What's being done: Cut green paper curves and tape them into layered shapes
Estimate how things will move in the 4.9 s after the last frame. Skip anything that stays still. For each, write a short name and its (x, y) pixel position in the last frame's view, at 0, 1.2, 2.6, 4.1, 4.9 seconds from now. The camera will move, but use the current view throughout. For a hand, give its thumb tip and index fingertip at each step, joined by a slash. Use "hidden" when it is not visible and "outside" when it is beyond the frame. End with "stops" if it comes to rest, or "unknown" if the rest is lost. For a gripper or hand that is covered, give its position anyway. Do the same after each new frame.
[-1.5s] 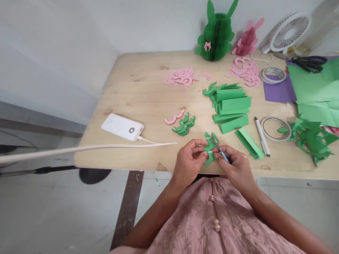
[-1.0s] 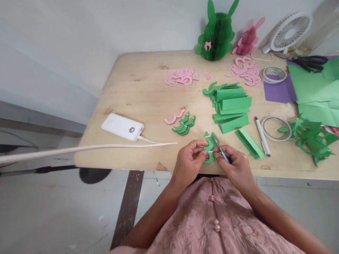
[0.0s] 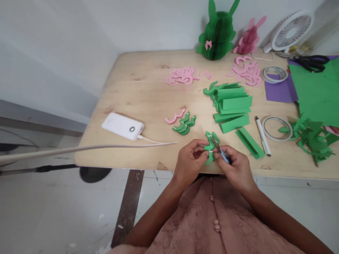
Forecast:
left hand: (211, 154)/(210, 146) (212, 153)/(211, 147) (211, 150)/(208, 152) (214, 151)/(211, 155) (214, 150)/(211, 154)

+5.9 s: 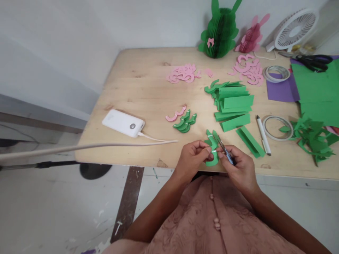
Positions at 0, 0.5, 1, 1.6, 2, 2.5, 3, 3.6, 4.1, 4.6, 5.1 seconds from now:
left hand: (215, 148)/(211, 152) (215, 148)/(212, 152) (207, 149)/(208, 148) (211, 153)/(214, 154) (212, 153)/(215, 155) (214, 153)/(216, 155) (214, 153)/(214, 158) (212, 152)/(214, 157) stops
right hand: (218, 154)/(216, 152) (218, 154)/(216, 153) (218, 153)/(217, 155) (218, 154)/(217, 156) (218, 154)/(216, 156) (218, 156)/(216, 159) (218, 158)/(216, 160) (217, 155)/(216, 158) stops

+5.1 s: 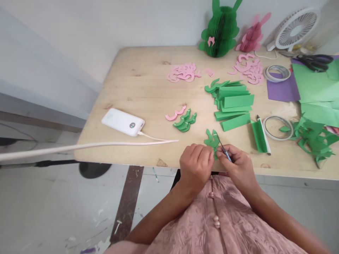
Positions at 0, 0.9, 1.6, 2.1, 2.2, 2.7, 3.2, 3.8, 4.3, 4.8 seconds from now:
left hand: (211, 151)/(212, 156) (212, 153)/(213, 156) (212, 153)/(213, 157) (212, 154)/(213, 156) (212, 154)/(214, 155) (207, 153)/(210, 155) (211, 150)/(209, 150) (213, 150)/(212, 155) (215, 151)/(213, 156) (218, 153)/(214, 155)

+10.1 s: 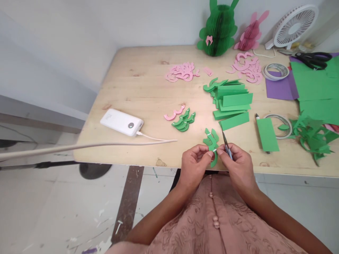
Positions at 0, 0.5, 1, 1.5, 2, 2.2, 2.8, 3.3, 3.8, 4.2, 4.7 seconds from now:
small blue-handled snips: (227, 146) (227, 146) (226, 146) (226, 146) (226, 146) (225, 146) (226, 146) (225, 147) (225, 148) (227, 148) (220, 153)
left hand: (215, 153)/(214, 155) (215, 152)/(214, 157) (216, 153)/(212, 157) (215, 154)/(212, 157) (216, 154)/(212, 157) (216, 154)/(212, 157) (215, 154)/(213, 157) (216, 154)/(212, 157) (218, 154)/(213, 157) (218, 153)/(212, 156) (211, 148)/(206, 150)
right hand: (217, 149)/(218, 153) (217, 150)/(218, 153) (217, 150)/(218, 154) (218, 151)/(217, 152) (217, 151)/(217, 155) (217, 151)/(217, 155) (218, 151)/(217, 155) (217, 152)/(217, 156) (216, 154)/(218, 157) (219, 153)/(217, 154) (222, 160)/(215, 163)

